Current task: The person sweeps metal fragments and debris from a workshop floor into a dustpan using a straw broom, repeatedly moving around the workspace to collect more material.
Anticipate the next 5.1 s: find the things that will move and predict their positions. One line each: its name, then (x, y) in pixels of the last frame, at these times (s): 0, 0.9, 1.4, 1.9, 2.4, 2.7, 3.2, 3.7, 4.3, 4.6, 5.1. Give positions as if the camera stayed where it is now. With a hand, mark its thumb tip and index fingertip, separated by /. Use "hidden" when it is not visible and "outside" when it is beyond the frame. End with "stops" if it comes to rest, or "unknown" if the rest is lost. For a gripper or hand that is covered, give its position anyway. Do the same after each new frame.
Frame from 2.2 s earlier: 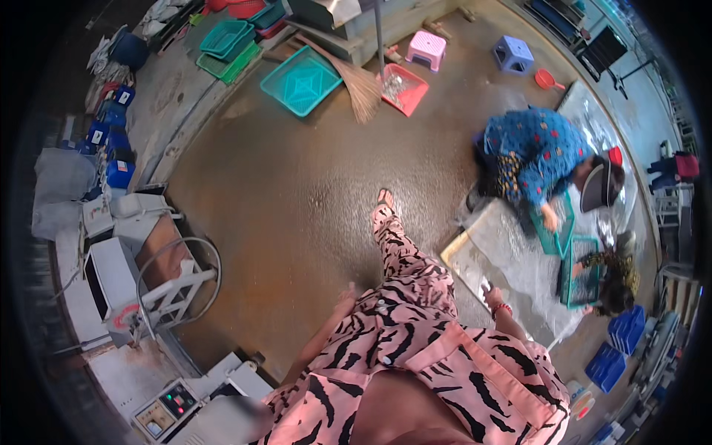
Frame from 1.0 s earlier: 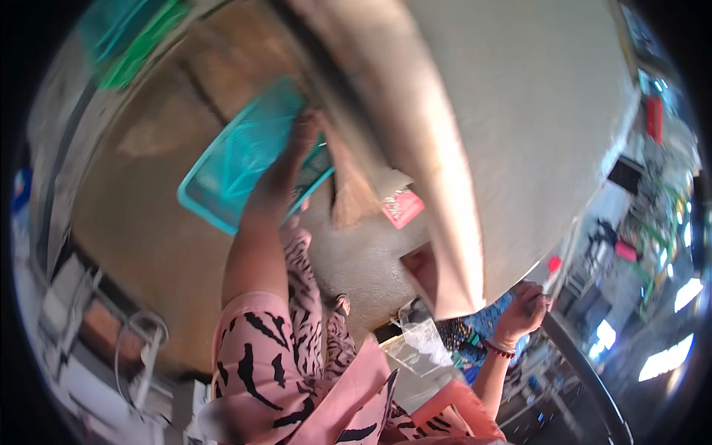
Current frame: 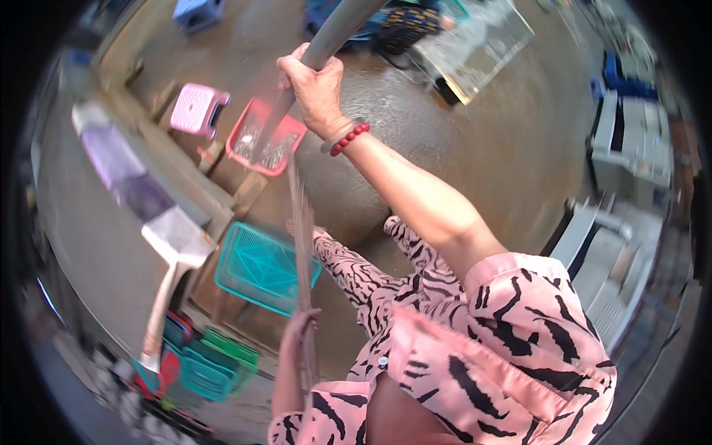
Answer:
straw broom: (303, 239) (246, 177) (315, 182) (440, 191) (343, 207) (455, 220) (441, 202) (453, 145) (433, 214) (486, 178) (443, 208)
red dustpan with long gray handle: (266, 138) (478, 193) (489, 251) (458, 251) (441, 273) (446, 271) (447, 259) (442, 251) (439, 262) (443, 257) (422, 282)
left hand: (318, 312)/(314, 308) (240, 264)/(235, 253) (341, 225)/(341, 227) (437, 226)/(439, 214) (382, 236)/(382, 243) (489, 242)/(488, 241) (458, 236)/(457, 234) (449, 165)/(450, 157) (421, 189)/(434, 186) (479, 179)/(494, 174) (467, 182)/(472, 192)
right hand: (283, 61)/(289, 70) (594, 258)/(589, 265) (537, 327)/(541, 326) (502, 316)/(508, 316) (487, 343)/(493, 343) (489, 344)/(494, 343) (492, 330)/(499, 331) (495, 330)/(501, 329) (492, 335)/(497, 333) (474, 352)/(481, 353) (444, 364)/(451, 365)

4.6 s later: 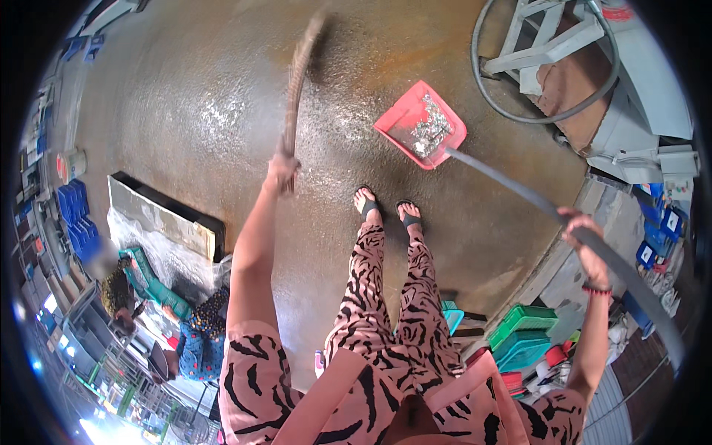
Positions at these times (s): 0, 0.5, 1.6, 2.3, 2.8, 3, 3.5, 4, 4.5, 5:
straw broom: (295, 95) (366, 147) (379, 102) (320, 266) (354, 257) (385, 250) (290, 300) (291, 246) (272, 258) (303, 213)
red dustpan with long gray handle: (424, 128) (482, 151) (501, 157) (404, 188) (388, 214) (392, 215) (326, 228) (264, 219) (260, 218) (251, 202)
left hand: (296, 162)/(278, 133) (306, 206)/(317, 173) (331, 159)/(339, 128) (372, 342)/(351, 337) (400, 287)/(385, 285) (413, 297)/(396, 286) (346, 313)/(341, 318) (332, 272)/(316, 271) (321, 307)/(300, 297) (350, 278)/(337, 261)
right hand: (564, 239)/(570, 232) (560, 265)/(566, 261) (570, 258)/(576, 258) (517, 224)/(524, 223) (512, 192)/(513, 192) (513, 191)/(515, 189) (438, 198)/(433, 199) (315, 178)/(304, 181) (306, 167)/(298, 170) (319, 156)/(311, 154)

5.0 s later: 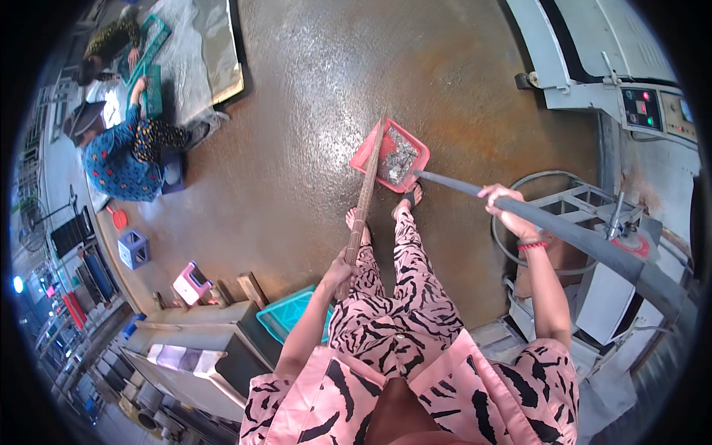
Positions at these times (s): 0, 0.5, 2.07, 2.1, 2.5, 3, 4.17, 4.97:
straw broom: (368, 189) (358, 66) (489, 58) (495, 58) (550, 94) (489, 63) (279, 43) (275, 6)
red dustpan with long gray handle: (395, 158) (479, 114) (533, 115) (535, 117) (550, 139) (523, 131) outside outside
left hand: (357, 270)/(349, 246) (359, 109)/(353, 100) (433, 43)/(449, 38) (441, 36)/(458, 35) (529, 85)/(534, 82) (449, 45)/(470, 44) (311, 37)/(313, 36) outside
right hand: (490, 210)/(494, 208) (551, 216)/(558, 215) (554, 220)/(562, 219) (553, 223)/(561, 223) (553, 232)/(561, 232) (552, 231)/(559, 232) outside unknown

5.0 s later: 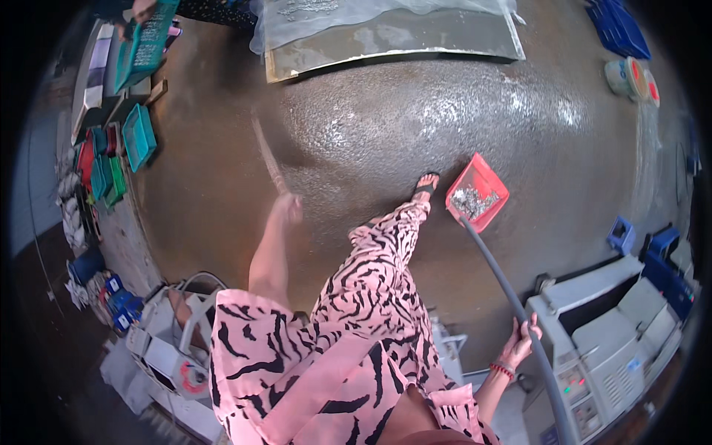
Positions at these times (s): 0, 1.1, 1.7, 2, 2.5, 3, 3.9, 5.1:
straw broom: (271, 165) (435, 179) (497, 154) (462, 141) (551, 161) (569, 168) (511, 83) (545, 130)
red dustpan with long gray handle: (476, 196) (559, 133) (578, 122) (574, 118) (583, 122) (600, 123) (589, 113) (601, 120)
left hand: (302, 193)/(298, 195) (475, 207)/(466, 205) (528, 214)/(502, 197) (490, 177)/(472, 170) (554, 235)/(539, 208) (566, 232)/(553, 210) (485, 113)/(482, 89) (529, 152)/(521, 135)
right hand: (530, 319)/(535, 321) (637, 187)/(642, 185) (644, 165)/(647, 164) (640, 164)/(643, 162) (642, 164)/(645, 163) (643, 167)/(646, 165) (639, 198)/(643, 199) (644, 192)/(648, 191)

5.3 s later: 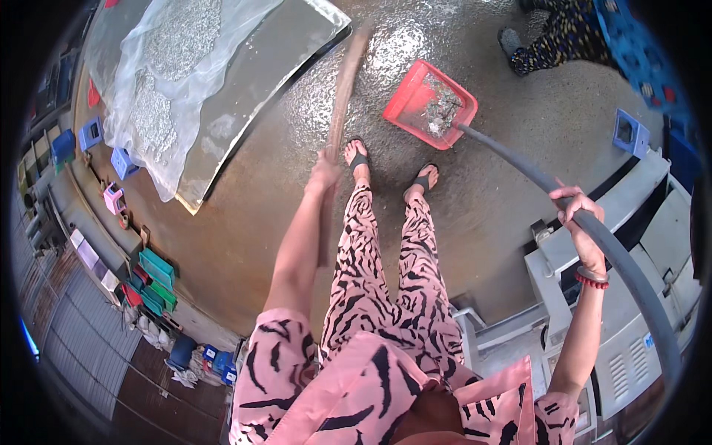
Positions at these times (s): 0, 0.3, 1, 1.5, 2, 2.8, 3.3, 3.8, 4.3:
straw broom: (339, 117) (393, 155) (357, 159) (308, 159) (309, 176) (350, 89) (364, 133) (383, 228) (405, 240)
red dustpan with long gray handle: (434, 108) (438, 107) (427, 108) (412, 107) (404, 108) (412, 102) (415, 125) (389, 165) (411, 160)
left hand: (337, 175)/(325, 157) (366, 203)/(361, 177) (336, 218)/(324, 201) (337, 184)/(336, 187) (315, 219)/(299, 201) (348, 133)/(338, 122) (364, 189)/(353, 172) (416, 269)/(403, 255) (434, 246)/(432, 246)
right hand: (562, 215)/(568, 215) (559, 217)/(565, 219) (568, 223)/(576, 225) (574, 215)/(582, 219) (576, 213)/(585, 216) (574, 216)/(585, 218) (560, 209)/(568, 214) (559, 197)/(569, 201) (570, 155)/(575, 161)

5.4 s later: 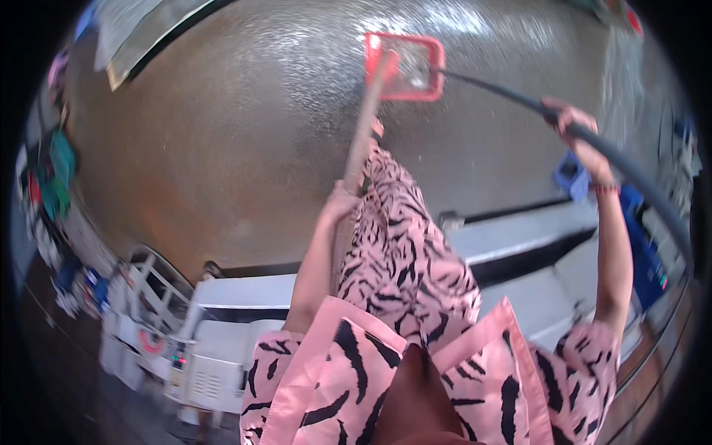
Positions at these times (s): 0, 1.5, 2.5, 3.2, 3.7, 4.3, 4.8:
straw broom: (364, 133) (347, 44) (376, 164) (381, 180) (479, 152) (408, 227) (388, 239)
red dustpan with long gray handle: (408, 68) (434, 163) (430, 223) (434, 257) (407, 243) (357, 272) (354, 290)
left hand: (352, 201)/(341, 189) (329, 90)/(325, 72) (343, 170)/(359, 146) (334, 173)/(353, 157) (455, 157)/(466, 145) (406, 216)/(416, 217) (389, 224)/(395, 233)
right hand: (554, 126)/(558, 128) (427, 316)/(429, 319) (400, 311)/(402, 314) (398, 309)/(400, 310) (334, 331)/(335, 334) (289, 325)/(287, 328) (298, 326)/(298, 330)

